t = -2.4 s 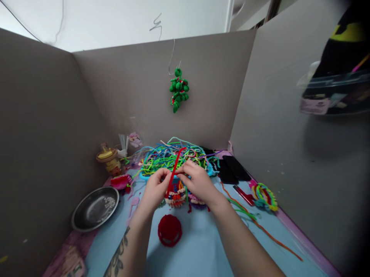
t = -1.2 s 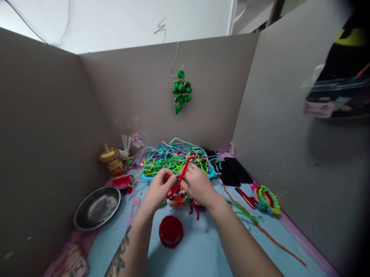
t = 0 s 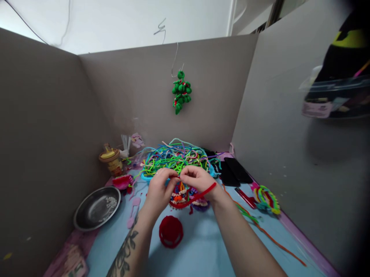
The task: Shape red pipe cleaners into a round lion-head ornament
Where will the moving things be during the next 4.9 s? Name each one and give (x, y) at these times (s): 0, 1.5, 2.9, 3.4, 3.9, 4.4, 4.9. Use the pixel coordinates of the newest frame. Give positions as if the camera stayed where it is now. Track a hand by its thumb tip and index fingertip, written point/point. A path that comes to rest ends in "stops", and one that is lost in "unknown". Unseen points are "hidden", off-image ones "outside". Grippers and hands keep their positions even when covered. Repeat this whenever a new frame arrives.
long red pipe cleaner: (186, 204) (180, 206) (180, 209) (175, 219) (180, 203) (179, 204) (170, 212)
left hand: (177, 178)/(178, 179) (172, 176)/(171, 182) (173, 178)/(173, 183) (175, 180)/(176, 184) (171, 178)/(172, 182) (169, 177)/(169, 184) (166, 173)/(165, 175)
right hand: (179, 177)/(182, 180) (179, 176)/(179, 182) (177, 179)/(178, 187) (177, 184)/(182, 191) (176, 181)/(179, 188) (174, 182)/(175, 186) (180, 176)/(178, 179)

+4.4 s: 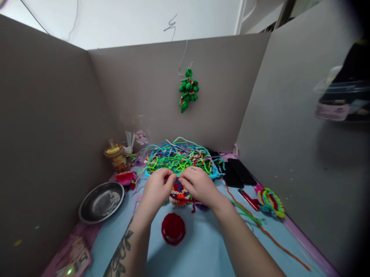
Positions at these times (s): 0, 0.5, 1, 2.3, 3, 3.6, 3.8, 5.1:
long red pipe cleaner: (184, 201) (175, 208) (181, 163) (186, 161) (249, 195) (224, 238) (226, 231) (220, 250)
left hand: (174, 175)/(174, 182) (172, 170)/(170, 172) (159, 171)/(157, 171) (137, 170)/(137, 170) (169, 179)/(170, 177) (191, 187)/(189, 193) (189, 183)/(186, 192) (180, 190)/(177, 196)
right hand: (180, 179)/(180, 183) (185, 173)/(183, 177) (210, 158)/(208, 161) (237, 155)/(236, 158) (307, 159)/(299, 160) (198, 183)/(193, 183) (196, 182)/(192, 182) (194, 190)/(191, 195)

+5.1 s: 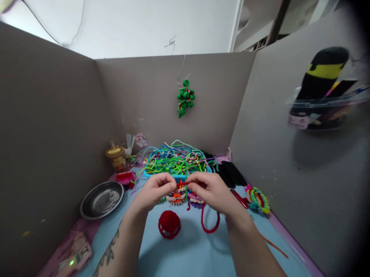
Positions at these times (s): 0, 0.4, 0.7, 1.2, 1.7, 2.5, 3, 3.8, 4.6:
long red pipe cleaner: (209, 232) (230, 184) (243, 260) (243, 245) (235, 234) (237, 236) (244, 238) (243, 239) (215, 209)
round red woven pipe-cleaner piece: (169, 224) (169, 224) (169, 224) (173, 218) (170, 209) (172, 228) (170, 227) (153, 227) (171, 203)
left hand: (177, 185)/(174, 190) (163, 196)/(161, 203) (158, 216)/(158, 219) (168, 224)/(164, 211) (166, 209)/(163, 192) (167, 232)/(168, 223) (165, 230)/(166, 221) (149, 229)/(149, 226) (161, 205)/(165, 192)
right hand: (189, 185)/(187, 189) (192, 196)/(192, 198) (186, 217)/(184, 220) (184, 215)/(184, 220) (181, 216)/(180, 221) (179, 214)/(178, 211) (184, 209)/(190, 219) (189, 227)/(188, 211) (192, 211)/(186, 210)

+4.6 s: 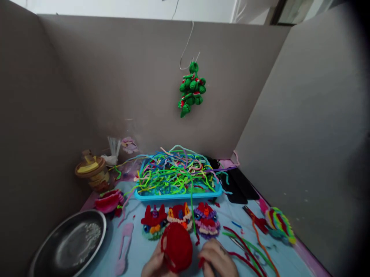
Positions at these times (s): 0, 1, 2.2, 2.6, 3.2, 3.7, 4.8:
long red pipe cleaner: (246, 260) outside outside outside outside outside outside
round red woven pipe-cleaner piece: (176, 247) (164, 252) (178, 248) (182, 245) outside outside outside
left hand: (164, 255)/(168, 233) (152, 255)/(153, 245) (188, 271)/(180, 248) (192, 273)/(184, 262) outside outside outside
right hand: (210, 260)/(202, 262) (193, 270)/(185, 269) (206, 257)/(197, 251) (207, 264)/(197, 257) outside outside outside

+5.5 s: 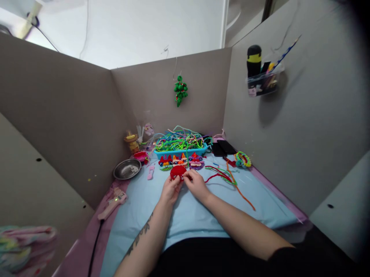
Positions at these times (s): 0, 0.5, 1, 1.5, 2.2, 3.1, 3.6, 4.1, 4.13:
left hand: (180, 176)/(179, 172) (182, 176)/(181, 173) (176, 174)/(178, 172) (176, 173)/(178, 172) (177, 174)/(179, 173) (179, 175)/(176, 172) (179, 175)/(172, 169) (178, 175)/(175, 172) (178, 175)/(175, 172)

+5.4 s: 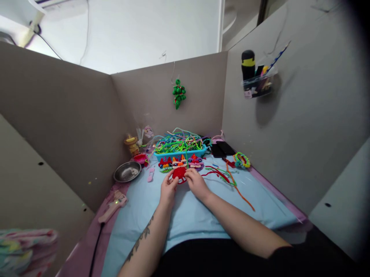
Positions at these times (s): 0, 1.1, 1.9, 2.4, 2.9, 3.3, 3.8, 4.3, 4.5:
long red pipe cleaner: (216, 172) (216, 171) (217, 172) (217, 172) (222, 181) stops

